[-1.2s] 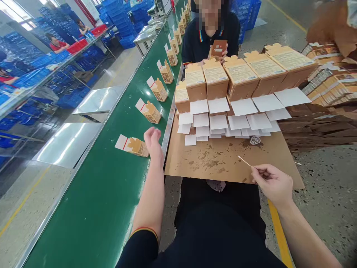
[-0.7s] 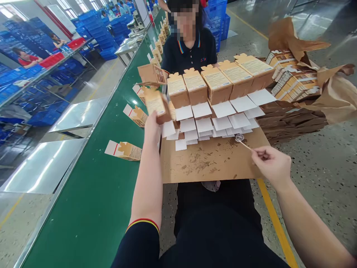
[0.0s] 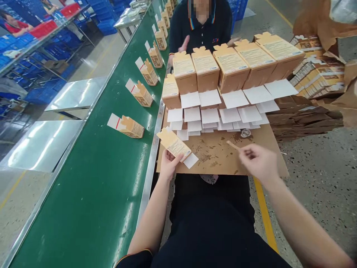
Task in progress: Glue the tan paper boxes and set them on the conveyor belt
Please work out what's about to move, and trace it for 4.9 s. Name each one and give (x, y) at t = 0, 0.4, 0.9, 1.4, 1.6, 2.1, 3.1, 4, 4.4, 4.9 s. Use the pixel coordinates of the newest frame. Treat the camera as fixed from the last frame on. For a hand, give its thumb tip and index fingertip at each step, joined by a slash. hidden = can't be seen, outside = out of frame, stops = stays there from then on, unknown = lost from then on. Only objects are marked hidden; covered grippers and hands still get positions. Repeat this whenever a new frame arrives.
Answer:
thin wooden glue stick: (234, 146) (200, 166) (219, 166) (216, 166) (229, 164) (237, 162) (207, 163) (216, 163) (222, 160) (217, 165)
tan paper box: (175, 144) (174, 145) (184, 156) (123, 151) (147, 77) stops
tan paper box: (171, 91) (171, 91) (171, 91) (171, 91) (171, 91) (170, 92) (177, 155) (137, 104) stops
tan paper box: hidden hidden hidden hidden hidden hidden (167, 91) (167, 91) (168, 91) (153, 130)
left hand: (182, 153)/(174, 147) (183, 155)/(174, 148) (194, 165)/(179, 157) (140, 151)/(118, 154) (133, 152)/(111, 156) (167, 92)/(166, 97) (188, 164)/(173, 156) unknown
right hand: (237, 152)/(236, 155) (203, 168)/(204, 173) (224, 170)/(224, 176) (220, 168)/(221, 173) (232, 167)/(233, 171) (242, 166)/(241, 170) (213, 167)/(213, 173) (221, 167)/(222, 172) (225, 164)/(226, 168) (222, 169)/(221, 174)

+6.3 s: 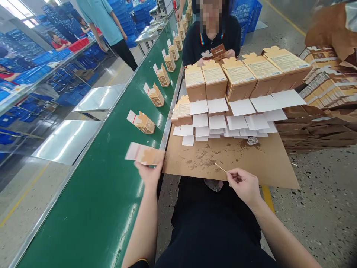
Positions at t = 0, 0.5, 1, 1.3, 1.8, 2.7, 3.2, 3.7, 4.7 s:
thin wooden glue stick: (222, 168) (225, 164) (231, 164) (212, 169) (206, 168) (219, 170) (232, 166) (256, 143) (206, 168)
tan paper box: (148, 155) (157, 98) stops
tan paper box: (176, 115) (176, 115) (173, 109) (183, 145) (184, 148) (132, 154) (139, 142) stops
tan paper box: hidden hidden hidden (177, 114) (177, 114) (177, 114) (177, 114) (172, 109) (183, 147)
left hand: (163, 157)/(145, 158) (144, 141)/(134, 136) (174, 116)/(173, 115) (187, 154)/(180, 147) (192, 158)/(181, 151) (148, 155)/(129, 159) (154, 126)/(149, 124) (168, 116)/(165, 114) (190, 156)/(179, 148)
right hand: (226, 172)/(226, 178) (229, 167)/(230, 173) (235, 169)/(235, 175) (218, 174)/(218, 179) (210, 171)/(211, 178) (223, 173)/(224, 179) (237, 170)/(236, 175) (256, 146)/(260, 152) (212, 171)/(211, 176)

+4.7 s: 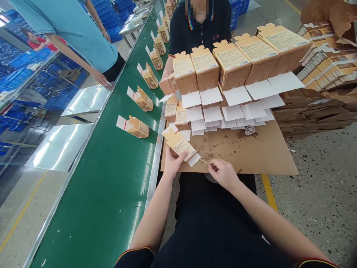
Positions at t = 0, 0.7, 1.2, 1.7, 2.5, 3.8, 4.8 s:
thin wooden glue stick: (205, 162) (221, 166) (221, 160) (230, 160) (208, 163) (227, 160) (203, 167)
tan paper box: (179, 144) (165, 154) (153, 81) stops
tan paper box: (171, 109) (171, 109) (171, 109) (174, 103) (182, 146) (135, 133) (135, 133)
tan paper box: hidden hidden hidden hidden hidden (173, 103) (177, 146)
left hand: (188, 152)/(177, 145) (175, 157)/(158, 154) (135, 160)/(115, 166) (176, 103)/(172, 105) (192, 155)/(180, 147) (138, 145)/(125, 145) (183, 151)/(173, 144)
right hand: (211, 165)/(211, 170) (228, 170)/(226, 175) (227, 164)/(227, 168) (234, 163)/(235, 169) (212, 165)/(213, 171) (230, 163)/(232, 169) (210, 170)/(210, 176)

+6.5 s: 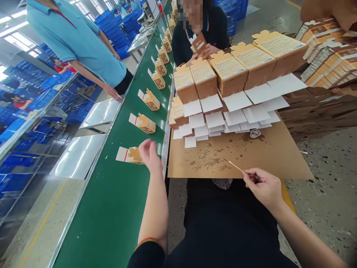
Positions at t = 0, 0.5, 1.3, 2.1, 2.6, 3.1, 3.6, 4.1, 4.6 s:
thin wooden glue stick: (237, 167) (262, 137) (207, 171) (230, 167) (237, 164) (243, 164) (211, 173) (228, 168) (231, 169)
tan paper box: (173, 118) (168, 121) (187, 148) (156, 159) (154, 101) stops
tan paper box: hidden hidden hidden hidden (174, 118) (176, 110) (186, 150) (197, 160) (146, 158)
left hand: (151, 143)/(148, 141) (172, 129)/(167, 123) (195, 159)/(183, 152) (168, 160)/(149, 161) (143, 162)/(129, 164) (175, 115)/(173, 114) (195, 158)/(185, 152) (206, 169)/(188, 162) (160, 158)/(140, 161)
right hand: (242, 172)/(242, 177) (262, 139)/(267, 146) (212, 175)/(213, 181) (235, 171)/(235, 177) (241, 168)/(242, 173) (248, 169)/(249, 174) (217, 176)/(218, 182) (234, 174)/(234, 179) (236, 173)/(237, 180)

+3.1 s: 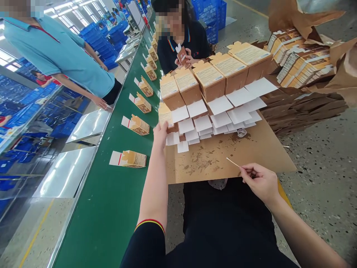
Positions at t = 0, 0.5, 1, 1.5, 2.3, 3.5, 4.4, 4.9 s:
thin wooden glue stick: (234, 163) (206, 175) (221, 169) (223, 169) (229, 166) (213, 168) (218, 166) (232, 163)
tan paper box: (166, 117) (179, 155) (190, 164) (138, 168) (135, 121) stops
tan paper box: hidden (165, 123) (165, 123) (165, 123) hidden (186, 159) (127, 174) (116, 163)
left hand: (166, 121)/(163, 121) (188, 162)/(178, 157) (200, 171)/(183, 166) (154, 165)/(133, 171) unknown
right hand: (239, 167)/(240, 172) (211, 177)/(212, 183) (226, 173)/(227, 179) (228, 173)/(230, 179) (234, 169)/(235, 176) (220, 172)/(221, 178) (223, 170)/(226, 177) (238, 167)/(239, 173)

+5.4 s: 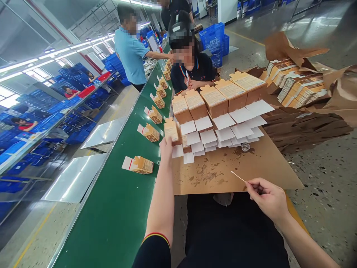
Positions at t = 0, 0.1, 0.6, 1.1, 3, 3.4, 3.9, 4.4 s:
thin wooden glue stick: (239, 177) (238, 178) (210, 184) (216, 179) (249, 146) (231, 165) (207, 181) (223, 179)
tan paper box: (172, 132) (160, 140) (184, 163) (189, 169) (148, 155) stops
tan paper box: hidden (173, 134) (173, 134) (173, 134) (160, 137) (180, 164) (183, 163) (190, 171)
left hand: (168, 139)/(166, 139) (166, 149)/(164, 146) (192, 171)/(184, 165) (199, 178)/(184, 169) (160, 142)/(159, 142) (190, 172)/(182, 163) (193, 170)/(185, 164) (201, 179)/(186, 168)
right hand: (245, 182)/(246, 189) (245, 183)/(246, 190) (217, 187)/(217, 194) (222, 183)/(222, 188) (247, 143)/(254, 151) (238, 171)/(237, 174) (213, 185)/(214, 191) (229, 183)/(229, 189)

